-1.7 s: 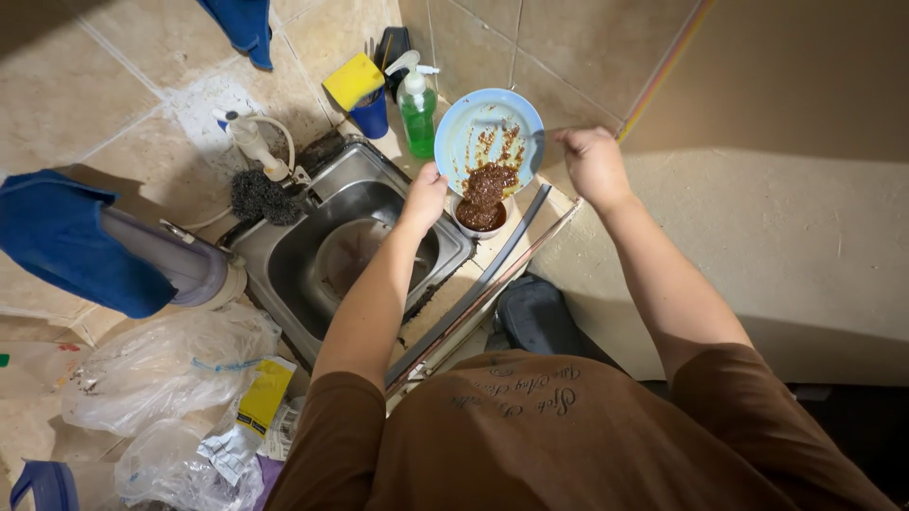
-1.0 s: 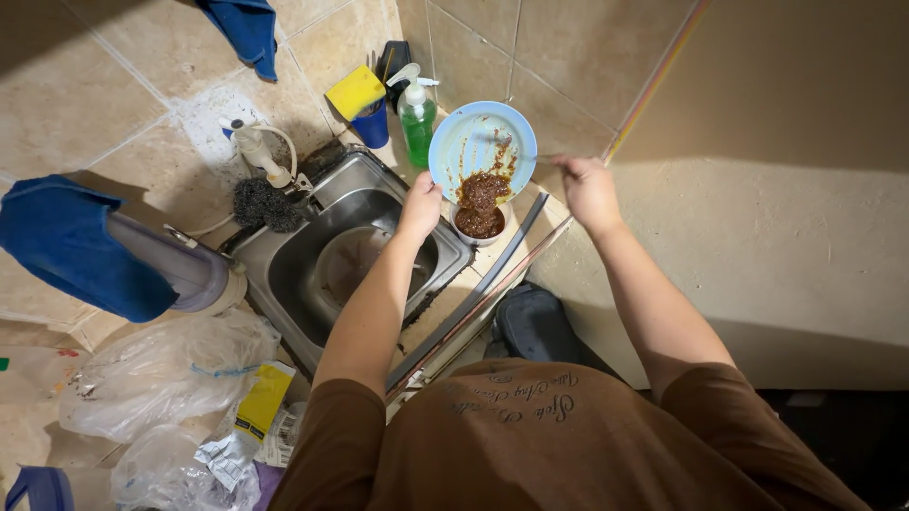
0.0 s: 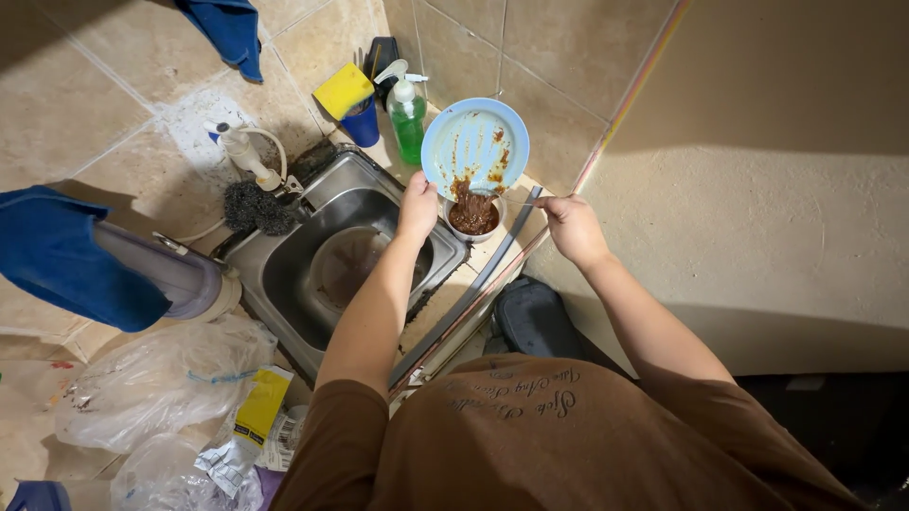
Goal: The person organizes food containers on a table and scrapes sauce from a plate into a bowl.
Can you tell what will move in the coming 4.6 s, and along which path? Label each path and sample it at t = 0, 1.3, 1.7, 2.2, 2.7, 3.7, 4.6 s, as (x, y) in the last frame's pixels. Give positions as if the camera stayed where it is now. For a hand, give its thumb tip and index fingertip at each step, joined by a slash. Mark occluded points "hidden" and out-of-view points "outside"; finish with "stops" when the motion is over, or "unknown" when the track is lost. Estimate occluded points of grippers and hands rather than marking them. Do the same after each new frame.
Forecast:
metal fork: (507, 200) (522, 149) (504, 166) (511, 137) (514, 177) (511, 181) (497, 171)
right hand: (548, 210)/(536, 201) (554, 165)/(542, 156) (541, 169)/(527, 161) (556, 166)/(544, 156) (560, 171)/(549, 163) (558, 204)/(541, 191) (548, 191)/(536, 182)

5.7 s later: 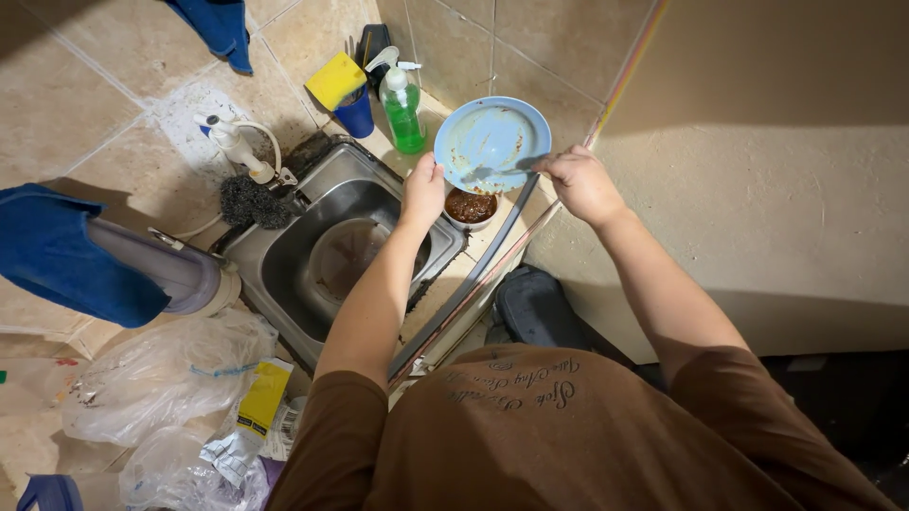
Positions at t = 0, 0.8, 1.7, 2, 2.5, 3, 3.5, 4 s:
light blue plate: (491, 145) (466, 135) (446, 125) (443, 120) (366, 202) (348, 273) (346, 257) (346, 257)
metal fork: (506, 172) (503, 198) (500, 198) (497, 200) (461, 195) (383, 257) (373, 248) (373, 248)
clear plastic tub of brown sauce: (470, 207) (470, 207) (470, 207) (470, 207) (470, 207) (470, 207) (474, 204) (519, 246)
left hand: (440, 164)/(440, 154) (420, 165)/(420, 153) (414, 168)/(415, 158) (414, 169)/(415, 159) (356, 246)/(360, 240) (332, 298)/(327, 302) (437, 233)/(437, 215) (470, 247)/(484, 236)
right hand: (555, 176)/(537, 170) (556, 204)/(543, 196) (551, 209)/(535, 201) (545, 211)/(527, 200) (494, 214)/(481, 202) (406, 244)/(405, 232) (501, 185)/(499, 187) (558, 244)/(560, 248)

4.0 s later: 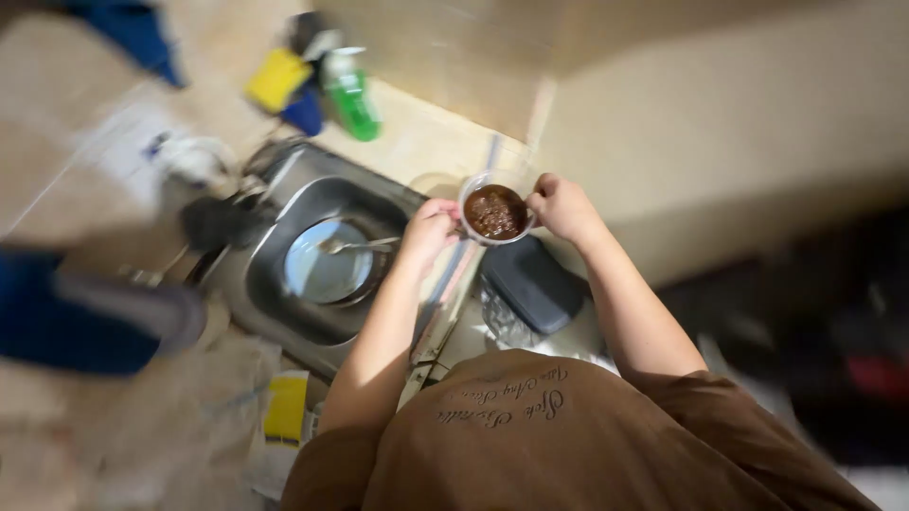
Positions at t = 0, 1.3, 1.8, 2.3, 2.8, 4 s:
clear plastic tub of brown sauce: (496, 210) outside outside outside outside outside
left hand: (449, 222)/(460, 208) outside outside outside outside outside
right hand: (533, 198)/(535, 202) outside outside outside outside outside

